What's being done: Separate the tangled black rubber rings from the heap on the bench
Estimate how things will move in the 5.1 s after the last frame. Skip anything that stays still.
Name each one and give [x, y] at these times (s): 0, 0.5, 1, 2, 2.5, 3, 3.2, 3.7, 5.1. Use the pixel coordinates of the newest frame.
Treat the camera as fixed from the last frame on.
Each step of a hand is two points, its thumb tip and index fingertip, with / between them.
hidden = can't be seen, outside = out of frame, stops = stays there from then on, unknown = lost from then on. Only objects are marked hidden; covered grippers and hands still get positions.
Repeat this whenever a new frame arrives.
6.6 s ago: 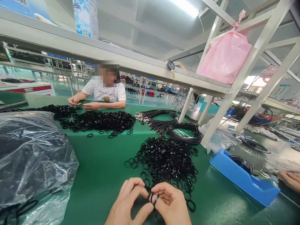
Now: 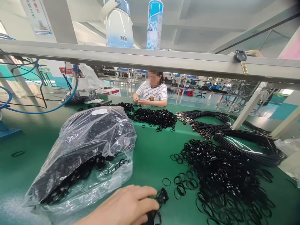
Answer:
black rubber ring: hidden hidden [123, 158] [184, 180] [181, 174] hidden hidden hidden hidden
black rubber ring: hidden hidden hidden hidden [188, 183] [202, 194] [198, 192] [197, 191] hidden
left hand: [150, 213]/[166, 209] [120, 171]/[127, 164] [126, 166]/[126, 157] [189, 179]/[188, 187] [184, 172]/[184, 182] [189, 184]/[190, 188] [194, 188]/[193, 201] [195, 190]/[193, 200] [192, 189]/[192, 181]

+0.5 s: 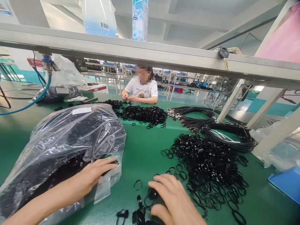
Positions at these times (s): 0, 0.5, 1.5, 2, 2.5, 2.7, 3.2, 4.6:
black rubber ring: hidden [109, 161] [173, 176] [170, 171] hidden hidden hidden hidden
black rubber ring: hidden hidden hidden [178, 178] [190, 187] [187, 185] [186, 185] hidden
left hand: [107, 175]/[115, 166] [112, 169]/[113, 159] [178, 175]/[177, 181] [173, 168]/[174, 178] [178, 179]/[180, 183] [183, 182]/[182, 195] [183, 184]/[182, 193] [180, 184]/[181, 176]
right hand: [148, 211]/[145, 187] [175, 202]/[165, 204] [190, 179]/[188, 180] [186, 181]/[179, 182] [188, 180]/[184, 179] [188, 183]/[184, 181] [188, 184]/[186, 184] [185, 187]/[180, 185]

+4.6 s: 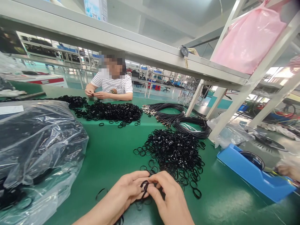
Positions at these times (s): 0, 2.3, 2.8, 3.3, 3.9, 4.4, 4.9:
small nested bundle of black rings: hidden hidden hidden [122, 175] hidden hidden [113, 176]
tangled bunch of black rubber rings: hidden hidden hidden hidden [139, 205] [134, 194] [143, 191]

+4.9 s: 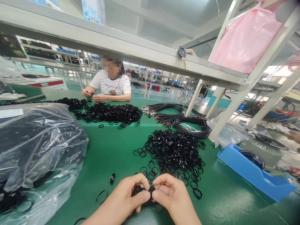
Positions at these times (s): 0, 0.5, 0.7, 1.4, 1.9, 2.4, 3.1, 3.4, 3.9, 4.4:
tangled bunch of black rubber rings: [143, 192] [140, 192] [141, 187] [135, 186] [144, 189] [149, 187] [147, 191] [145, 189] [149, 199] [145, 197]
black rubber ring: hidden hidden hidden hidden hidden hidden [153, 185] [161, 185] hidden hidden
left hand: [151, 192]/[148, 193] [149, 186]/[149, 185] [150, 184]/[147, 194] [143, 187]/[141, 196] [144, 194]/[152, 176] [153, 183]/[150, 183] [153, 187]/[152, 188] [154, 184]/[152, 187] [153, 193]/[151, 199] [145, 194]/[148, 199]
right hand: [152, 194]/[155, 185] [154, 191]/[156, 181] [154, 192]/[156, 179] [164, 177]/[165, 182] [153, 188]/[148, 188] [159, 182]/[158, 187] [158, 180]/[157, 184] [161, 178]/[159, 178] [159, 189]/[154, 191] [159, 187]/[156, 193]

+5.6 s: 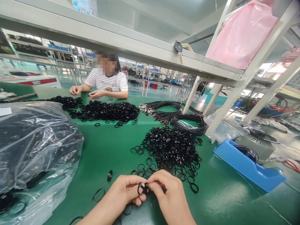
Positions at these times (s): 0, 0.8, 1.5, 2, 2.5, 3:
left hand: [151, 184]/[151, 187] [150, 177]/[148, 185] [147, 175]/[145, 184] [147, 177]/[147, 181] unknown
right hand: [153, 182]/[148, 186] [166, 172]/[158, 167] [163, 169]/[165, 178] [158, 173]/[158, 178] [153, 185]/[150, 181] [171, 167]/[169, 170]

